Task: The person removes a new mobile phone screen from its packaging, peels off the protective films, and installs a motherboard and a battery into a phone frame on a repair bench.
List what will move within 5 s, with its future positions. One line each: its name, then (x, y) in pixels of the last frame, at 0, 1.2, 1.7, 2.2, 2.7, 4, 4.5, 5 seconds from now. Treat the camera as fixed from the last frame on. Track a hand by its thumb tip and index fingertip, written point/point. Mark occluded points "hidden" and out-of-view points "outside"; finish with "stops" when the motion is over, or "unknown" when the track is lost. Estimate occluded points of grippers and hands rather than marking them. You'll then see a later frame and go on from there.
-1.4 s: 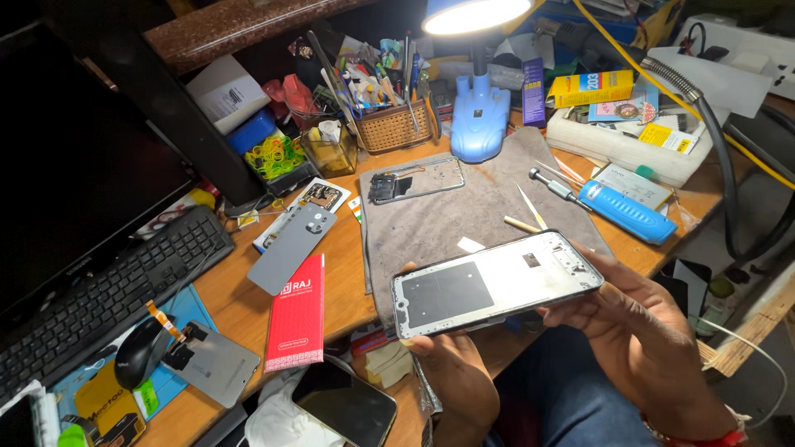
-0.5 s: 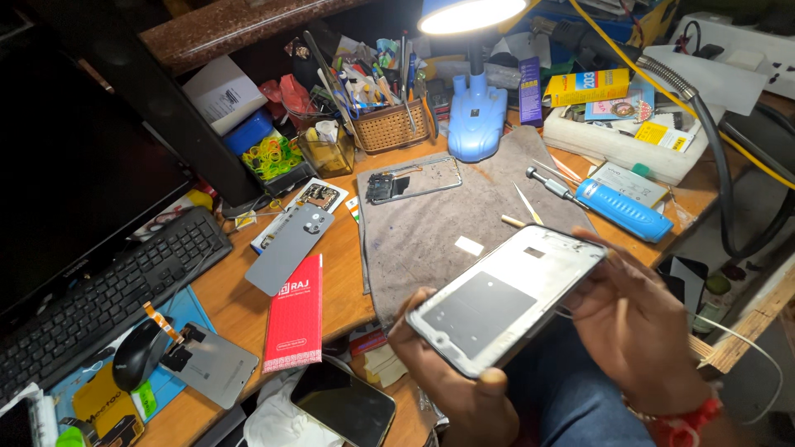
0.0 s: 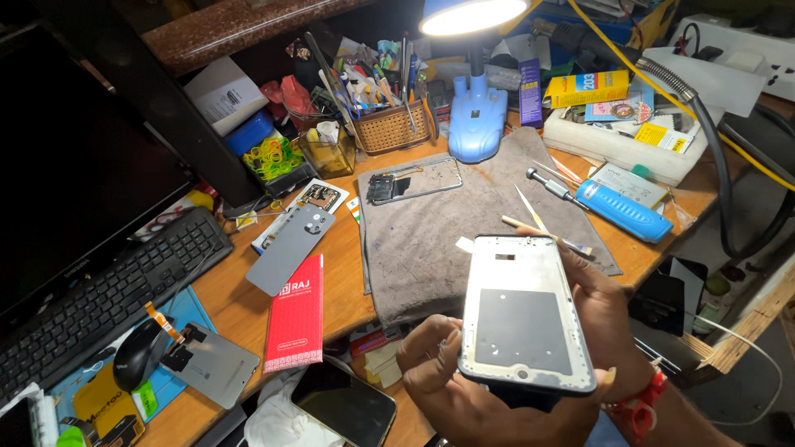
white phone frame with dark panel: (522, 310) (471, 193) (477, 227) (452, 205) (455, 206) (458, 212) (495, 218) (498, 212)
left hand: (594, 357)/(451, 332) (486, 228)/(446, 218) (413, 230)/(422, 200) (408, 229)/(385, 192) (428, 237)/(379, 200) (449, 245)/(385, 223) (535, 276)/(441, 257) (518, 269)/(463, 263)
right hand: (565, 242)/(519, 235) (500, 171)/(471, 165) (517, 218)/(456, 205) (528, 186)/(497, 168) (546, 180)/(509, 161) (554, 183)/(504, 164) (549, 169)/(491, 158) (533, 166)/(466, 165)

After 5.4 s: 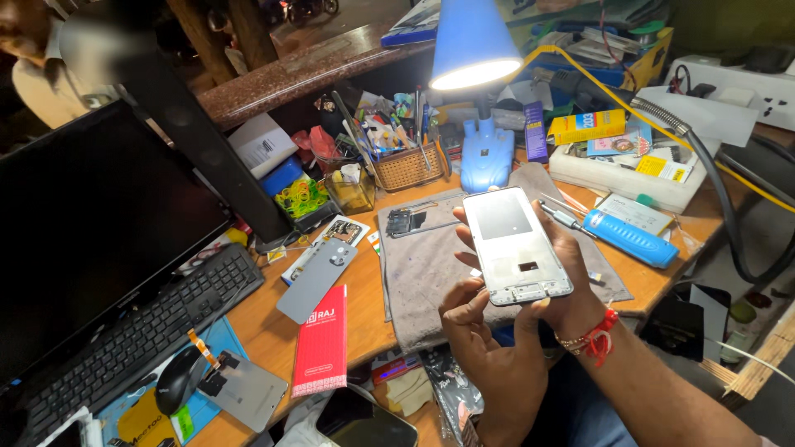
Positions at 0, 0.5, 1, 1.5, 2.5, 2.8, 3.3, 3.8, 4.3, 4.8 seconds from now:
white phone frame with dark panel: (515, 246) (516, 247) (561, 234) (448, 290) (444, 302) stops
small shiny rectangular piece: (482, 279) (482, 279) (482, 279) (482, 279) (482, 279) (464, 286) hidden hidden hidden hidden
left hand: (541, 305)/(489, 301) (541, 310)/(489, 303) (525, 321)/(478, 310) (553, 365)/(509, 342) (431, 349)/(401, 329) (406, 360)/(381, 342) (388, 378)/(365, 364) outside/(468, 433) outside outside
right hand: (538, 202)/(476, 201) (539, 201)/(476, 199) (577, 197)/(537, 194) (446, 264)/(437, 257) (538, 256)/(538, 247) (469, 294)/(470, 282) (533, 250)/(528, 245) (565, 267)/(554, 271) (537, 264)/(547, 273) (524, 275)/(538, 279)

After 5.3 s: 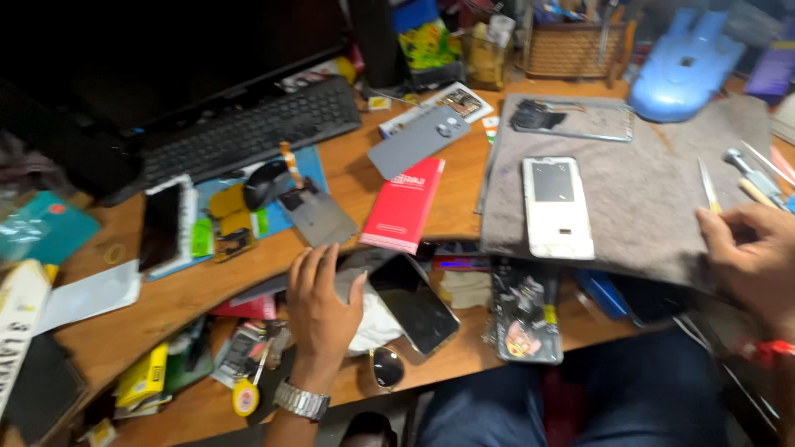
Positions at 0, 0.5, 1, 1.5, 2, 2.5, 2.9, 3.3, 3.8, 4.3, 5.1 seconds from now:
red RAJ packaging sleeve: (404, 206) (408, 198) (489, 308) (538, 365) (585, 359) (554, 328) (550, 332) (548, 339) (506, 333) (425, 198) (421, 203)
new RAJ phone screen with orange flex cable: hidden hidden hidden hidden hidden hidden (585, 306) (594, 311) (603, 316) (707, 320) (691, 326)
left hand: (364, 273)/(334, 241) (399, 242)/(409, 216) (419, 317)/(430, 305) (513, 354)/(461, 280) (403, 237)/(371, 196) (577, 359)/(545, 270) (568, 357)/(544, 278) (560, 360)/(556, 283) (501, 370)/(508, 271) (441, 233)/(432, 154) (671, 354)/(677, 332)
right hand: (707, 217)/(711, 234) (717, 219)/(721, 234) (565, 316)/(558, 279) (587, 356)/(576, 337) (631, 351)/(627, 339) (599, 337)/(590, 296) (610, 333)/(596, 306) (585, 350)/(564, 339) (669, 311)/(672, 317) outside/(788, 321) (653, 399)/(713, 333)

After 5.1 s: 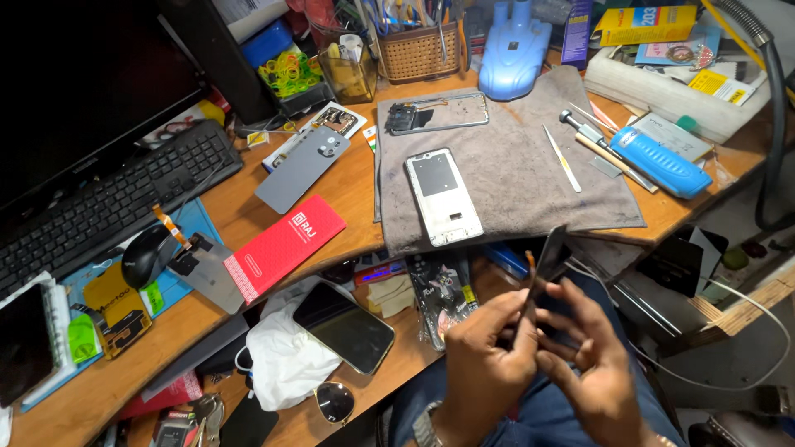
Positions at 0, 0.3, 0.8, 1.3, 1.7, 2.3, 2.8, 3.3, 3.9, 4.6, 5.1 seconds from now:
new RAJ phone screen with orange flex cable: (542, 283) (545, 280) (574, 255) (561, 252) (586, 251) (506, 264) (478, 248) (466, 238) (475, 251) stops
red translucent protective film: hidden hidden (586, 299) (571, 299) (593, 300) (529, 304) (512, 283) (504, 273) (512, 284) (515, 292) (514, 291)
left hand: (531, 314)/(530, 293) (560, 321)/(545, 296) (477, 302)/(467, 282) (510, 312)/(495, 281) (469, 225)/(427, 202) (495, 271)/(513, 269) (485, 270)/(495, 262) (519, 292)/(491, 248) (543, 319)/(497, 248) (546, 329)/(497, 262) (544, 329)/(492, 259)
right hand: (537, 355)/(563, 281) (562, 356)/(551, 298) (636, 276)/(556, 249) (613, 277)/(550, 260) (642, 283)/(567, 252) (562, 285)/(563, 259) (524, 309)/(538, 298) (563, 311)/(557, 298) (532, 290)/(532, 248) (525, 298)/(517, 259) (524, 299)/(517, 252)

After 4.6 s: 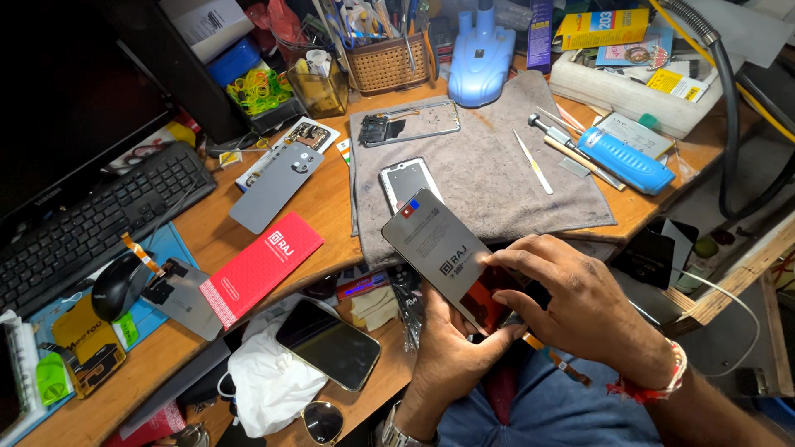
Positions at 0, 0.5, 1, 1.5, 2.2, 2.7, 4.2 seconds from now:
new RAJ phone screen with orange flex cable: (451, 261) (449, 260) (444, 249) (444, 143) (441, 138) stops
red translucent protective film: (488, 294) (487, 293) (479, 286) (467, 174) stops
left hand: (520, 329)/(471, 265) (518, 329)/(465, 262) (511, 316)/(456, 250) (488, 196)/(449, 148) (443, 160)/(447, 134) (435, 154)/(452, 142) (436, 151)/(448, 143)
right hand: (498, 300)/(488, 262) (497, 301)/(487, 255) (490, 303)/(490, 264) (476, 186)/(474, 145) (473, 189)/(469, 144) (473, 191)/(467, 145) (476, 156)/(478, 150)

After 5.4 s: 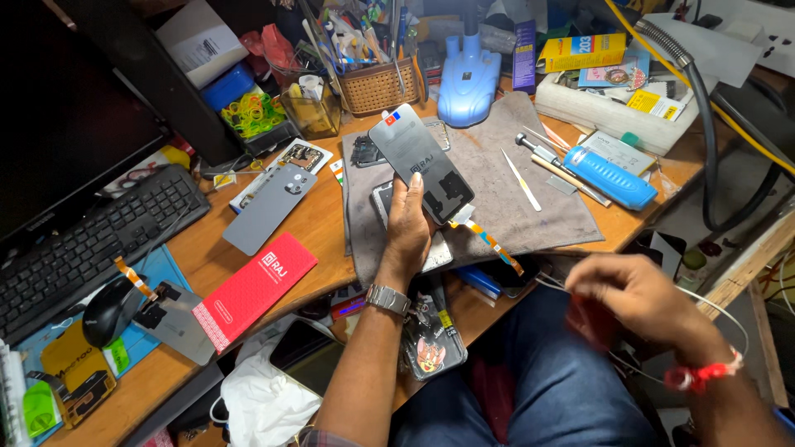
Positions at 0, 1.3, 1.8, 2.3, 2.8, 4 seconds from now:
new RAJ phone screen with orange flex cable: (421, 164) (469, 208) (465, 208) (463, 218) (423, 236) (488, 309)
left hand: (415, 177)/(425, 159) (458, 212)/(477, 205) (480, 236)/(481, 215) (479, 236)/(476, 225) (466, 246)/(444, 236) (461, 248)/(463, 277)
right hand: (578, 287)/(571, 287) (506, 260)/(506, 249) (501, 251)/(500, 247) (537, 243)/(522, 229) (494, 259)/(486, 231) (502, 240)/(493, 239)

